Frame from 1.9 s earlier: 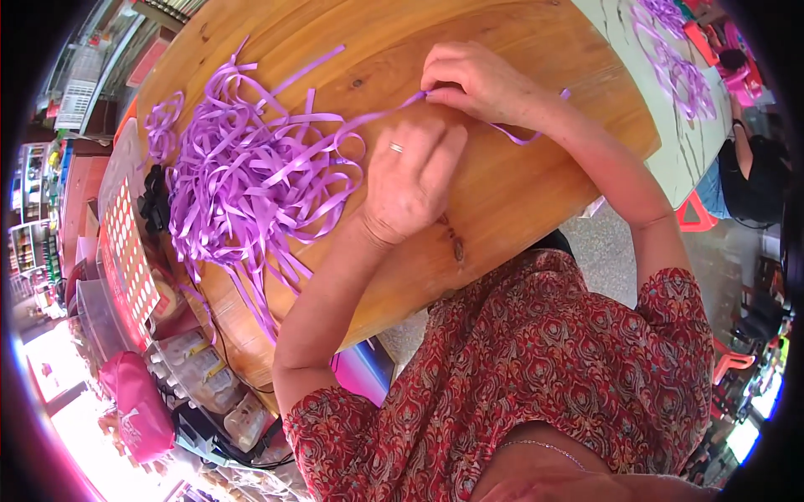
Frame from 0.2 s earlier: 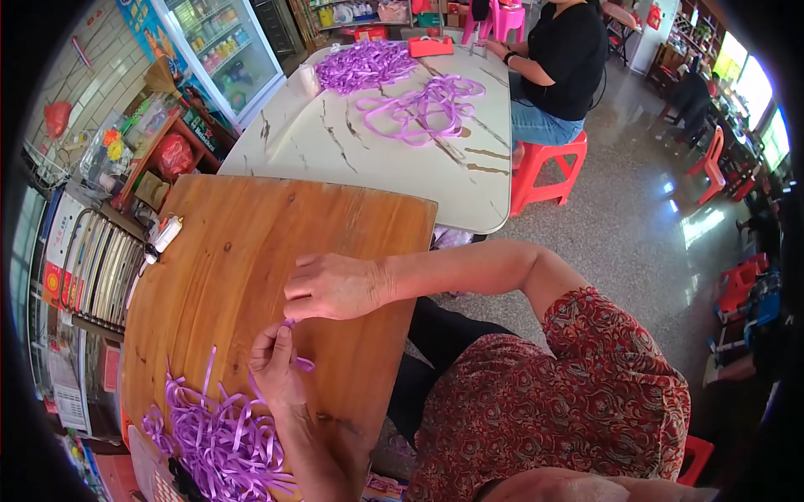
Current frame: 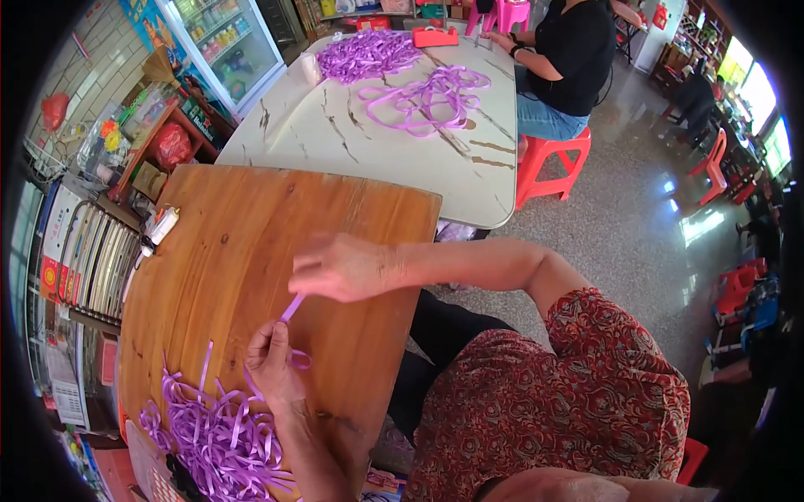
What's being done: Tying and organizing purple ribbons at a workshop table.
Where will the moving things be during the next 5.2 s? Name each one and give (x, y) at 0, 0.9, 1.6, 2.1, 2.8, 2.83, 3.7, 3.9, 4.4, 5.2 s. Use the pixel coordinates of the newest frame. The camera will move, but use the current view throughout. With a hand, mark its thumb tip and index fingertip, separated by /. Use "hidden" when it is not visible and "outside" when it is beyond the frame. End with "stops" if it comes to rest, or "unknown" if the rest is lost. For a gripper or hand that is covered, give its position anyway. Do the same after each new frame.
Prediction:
purple ribbon strand: (291, 309) (294, 304) (306, 303) (304, 297) (283, 300) (283, 300) (285, 313) (290, 313) (290, 316) (276, 317)
left hand: (277, 325)/(279, 322) (291, 308)/(296, 305) (299, 306)/(298, 307) (304, 303)/(298, 302) (294, 304)/(288, 302) (295, 304)/(288, 302) (281, 317)/(285, 314) (289, 313)/(294, 311) (290, 314)/(295, 312) (275, 326)/(271, 319)
right hand: (311, 296)/(304, 290) (305, 289)/(289, 290) (317, 293)/(308, 294) (320, 290)/(309, 297) (301, 297)/(277, 298) (300, 297)/(277, 299) (301, 312)/(280, 310) (306, 307)/(283, 306) (301, 306)/(275, 309) (280, 307)/(281, 310)

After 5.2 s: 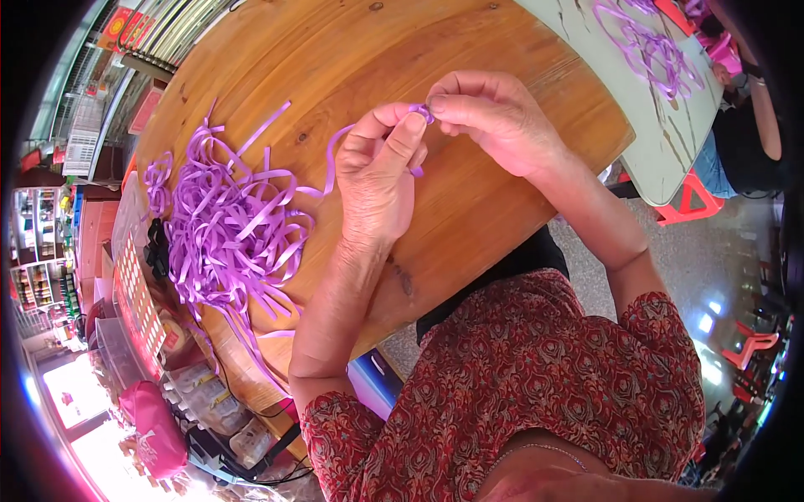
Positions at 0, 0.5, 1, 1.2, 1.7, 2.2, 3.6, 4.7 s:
purple ribbon strand: (421, 113) (420, 117) (432, 116) (435, 116) (438, 114) (410, 141) (420, 131) (514, 111)
left hand: (412, 122)/(413, 111) (409, 123)/(415, 115) (430, 133)/(428, 114) (432, 134)/(429, 116) (421, 130)/(423, 122) (438, 131)/(441, 130) (181, 149)/(204, 110) (501, 110)/(493, 81)
right hand: (435, 105)/(429, 109) (443, 115)/(437, 107) (446, 112)/(447, 109) (453, 107)/(454, 106) (459, 106)/(455, 104) (463, 137)/(442, 110) (527, 125)/(507, 108) (531, 107)/(500, 91)

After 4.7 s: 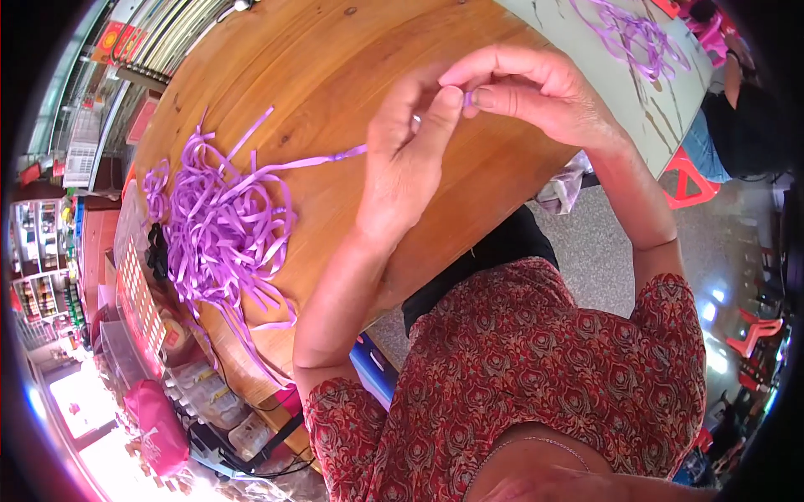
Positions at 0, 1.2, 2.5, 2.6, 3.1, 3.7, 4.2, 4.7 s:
purple ribbon strand: (467, 99) (455, 126) (442, 104) (442, 104) (429, 111) (431, 120) (439, 121) (417, 132)
left hand: (455, 100)/(448, 73) (442, 129)/(449, 129) (431, 125)/(429, 107) (431, 125)/(429, 107) (435, 126)/(430, 115) (436, 127)/(433, 124) (441, 131)/(439, 124) (438, 121)/(434, 116)
right hand: (481, 94)/(451, 82) (480, 127)/(467, 111) (459, 118)/(438, 98) (458, 118)/(437, 98) (448, 120)/(437, 109) (450, 131)/(442, 114) (456, 136)/(434, 110) (472, 125)/(433, 108)

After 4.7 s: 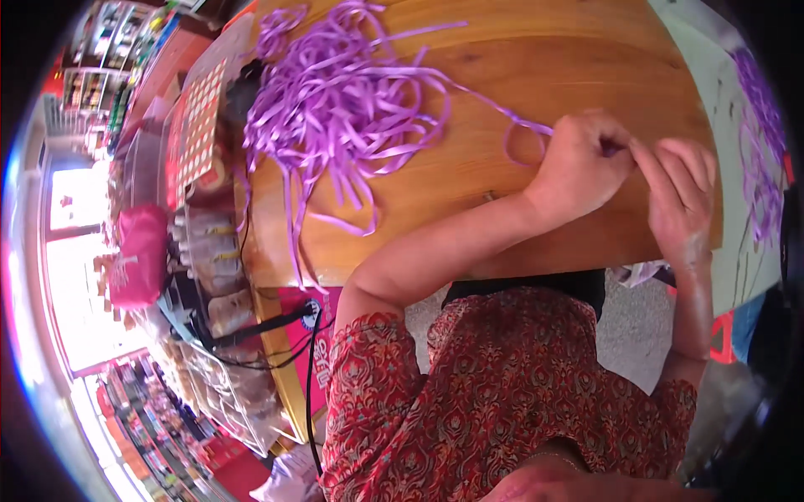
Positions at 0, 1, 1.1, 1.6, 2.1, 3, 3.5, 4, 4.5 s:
purple ribbon strand: (608, 147) (625, 133) (627, 134) (632, 137) (631, 139) (630, 145) (632, 149) (545, 126) (653, 185)
left hand: (628, 151)/(626, 144) (624, 140)/(621, 131) (623, 140)/(620, 131) (629, 142)/(629, 131) (620, 141)/(628, 133) (618, 147)/(623, 139) (622, 153)/(627, 139) (625, 162)/(632, 156) (634, 181)/(643, 174)
right hand: (653, 178)/(642, 142) (646, 152)/(651, 139) (644, 151)/(648, 139) (642, 143)/(637, 139) (643, 148)/(642, 138) (640, 158)/(646, 155) (644, 152)/(646, 147) (643, 183)/(649, 157) (672, 184)/(678, 174)

